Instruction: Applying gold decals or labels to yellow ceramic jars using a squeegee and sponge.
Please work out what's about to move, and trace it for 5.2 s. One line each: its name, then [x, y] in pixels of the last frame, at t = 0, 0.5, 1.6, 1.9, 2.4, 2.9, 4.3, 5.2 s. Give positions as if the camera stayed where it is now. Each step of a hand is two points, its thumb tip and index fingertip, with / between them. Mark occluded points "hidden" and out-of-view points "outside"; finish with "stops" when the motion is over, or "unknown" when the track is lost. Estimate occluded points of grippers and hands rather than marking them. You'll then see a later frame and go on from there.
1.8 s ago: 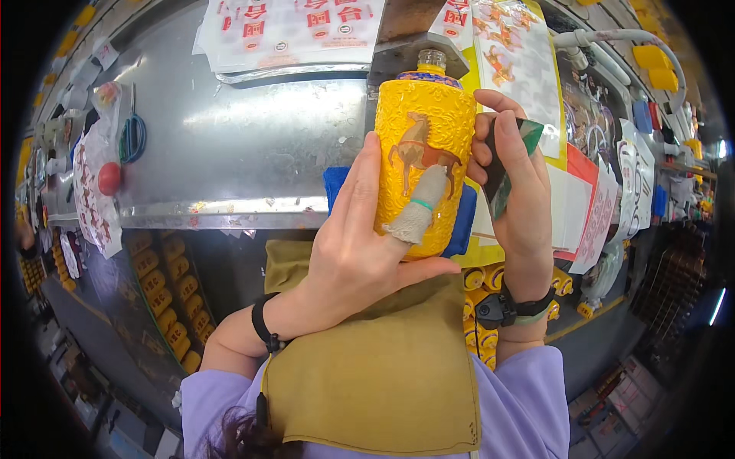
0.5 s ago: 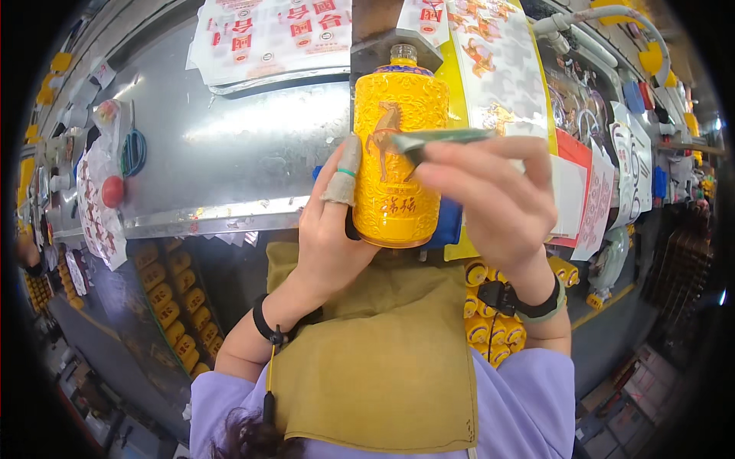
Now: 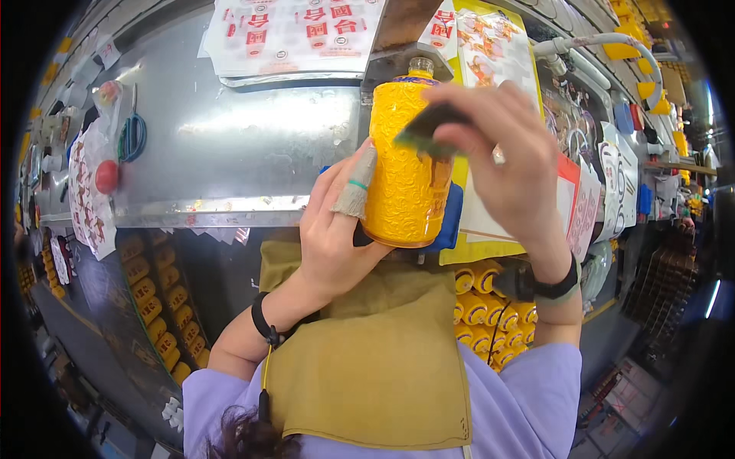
yellow ceramic jar with horse and red character decals: [410, 158] [413, 156] [410, 152] [414, 158] [414, 153] [412, 146] [473, 436] [397, 388]
dark green squeegee: [430, 129] [539, 106] [394, 242] [537, 131] [535, 148] [508, 203] hidden hidden
left hand: [396, 224]/[374, 152] [386, 223]/[384, 176] [405, 220]/[357, 145] [427, 255]/[394, 147] [444, 252]/[425, 150] [438, 216]/[402, 121] [517, 326]/[563, 300] [524, 305]/[562, 285]
right hand: [456, 124]/[444, 101] [545, 107]/[553, 89] [439, 252]/[418, 238] [537, 128]/[554, 100] [544, 145]/[556, 121] [482, 210]/[509, 173] [485, 451]/[484, 452] [398, 396]/[396, 398]

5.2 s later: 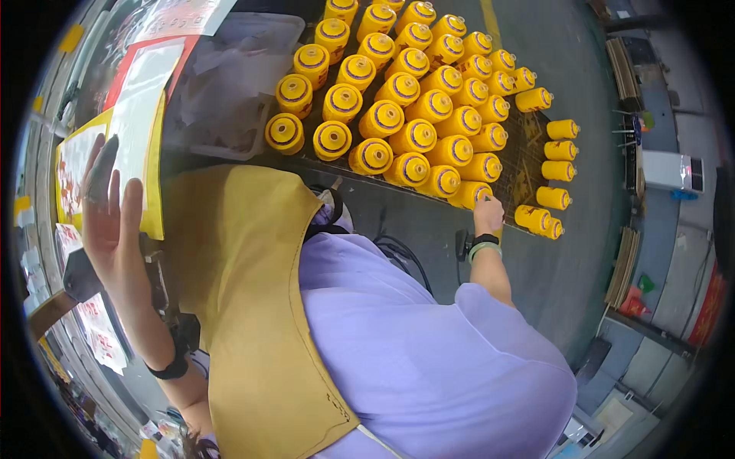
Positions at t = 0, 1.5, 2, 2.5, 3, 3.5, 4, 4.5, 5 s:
dark green squeegee: hidden [76, 134] [78, 143] [65, 192] [73, 231] [71, 261] [77, 260] [87, 252] [89, 255]
plain yellow ceramic jar: hidden [117, 417] [109, 401] [116, 409] [126, 376] [133, 380] stops
left hand: [131, 183]/[104, 142] [105, 415]/[118, 439] [103, 398]/[107, 417] [111, 398]/[107, 418] [132, 364]/[111, 376] [190, 439]/[191, 441] [150, 398]/[155, 401] [189, 431]/[190, 434] [185, 443]/[180, 444]
right hand: [482, 196]/[486, 197] [75, 135]/[68, 139] [75, 145]/[73, 148] [63, 205]/[63, 205] [72, 242]/[73, 243] [74, 272]/[74, 271] [80, 271]/[80, 271] [89, 263]/[90, 262] [90, 266]/[91, 265]

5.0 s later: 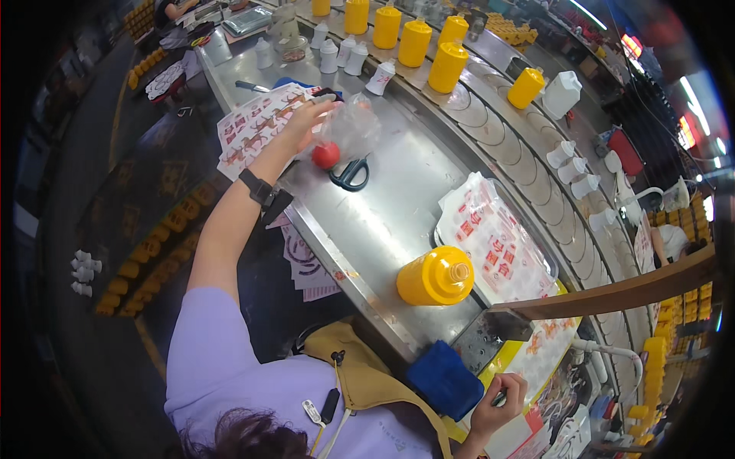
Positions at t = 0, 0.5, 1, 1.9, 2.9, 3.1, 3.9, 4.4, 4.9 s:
dark green squeegee: [500, 398] [495, 400] [489, 396] [478, 402] [486, 409] [491, 411] [515, 435] [560, 415] [575, 396]
red and yellow-green peach: [359, 107] [359, 107] [359, 107] hidden hidden hidden [517, 363] [576, 403] [592, 394]
left hand: [331, 110]/[337, 100] [323, 130]/[317, 129] [319, 108]/[326, 110] [340, 128]/[342, 123] [327, 122]/[326, 113] [314, 113]/[314, 105] [529, 414]/[588, 391] [565, 367]/[582, 361] [572, 359]/[568, 357]
right hand: [500, 378]/[499, 380] [496, 380]/[495, 382] [488, 378]/[490, 381] [478, 384]/[480, 386] [485, 391]/[489, 391] [490, 394]/[493, 392] [550, 422]/[552, 399] [583, 414]/[586, 400] [595, 397]/[593, 386]

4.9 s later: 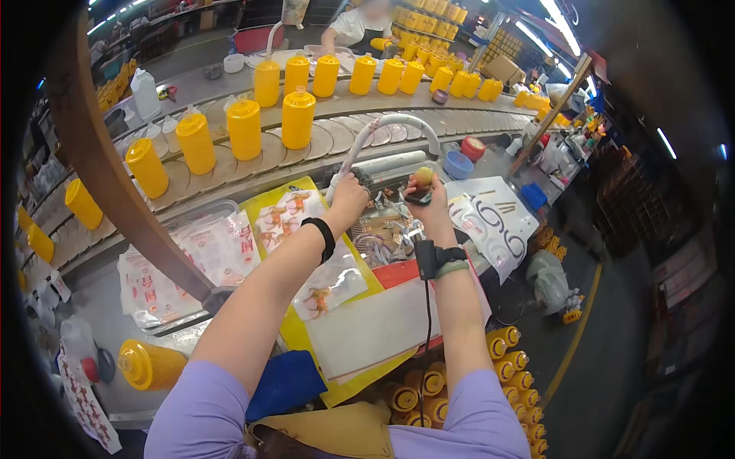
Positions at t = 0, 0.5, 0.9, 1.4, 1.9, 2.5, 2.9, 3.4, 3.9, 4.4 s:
dark green squeegee: [418, 197] [427, 192] [415, 186] [423, 189] [421, 196] [428, 199] [421, 213] [403, 251] [371, 328] [350, 347]
red and yellow-green peach: [424, 177] [431, 177] [420, 172] [428, 174] [427, 175] [433, 176] [430, 191] [391, 206] [273, 287] [448, 434]
left hand: [363, 196]/[359, 200] [369, 198]/[367, 201] [358, 197]/[357, 197] [360, 196]/[359, 198] [358, 196]/[358, 198] [362, 195]/[362, 197] [359, 197]/[356, 201] [388, 236]/[373, 204] [220, 369]/[208, 312] outside
right hand: [434, 172]/[416, 172] [441, 164]/[426, 169] [422, 164]/[415, 164] [435, 166]/[422, 167] [435, 166]/[419, 172] [442, 169]/[425, 170] [412, 195]/[432, 174] [375, 244]/[391, 196] [387, 279]/[362, 280] [352, 297]/[338, 303]

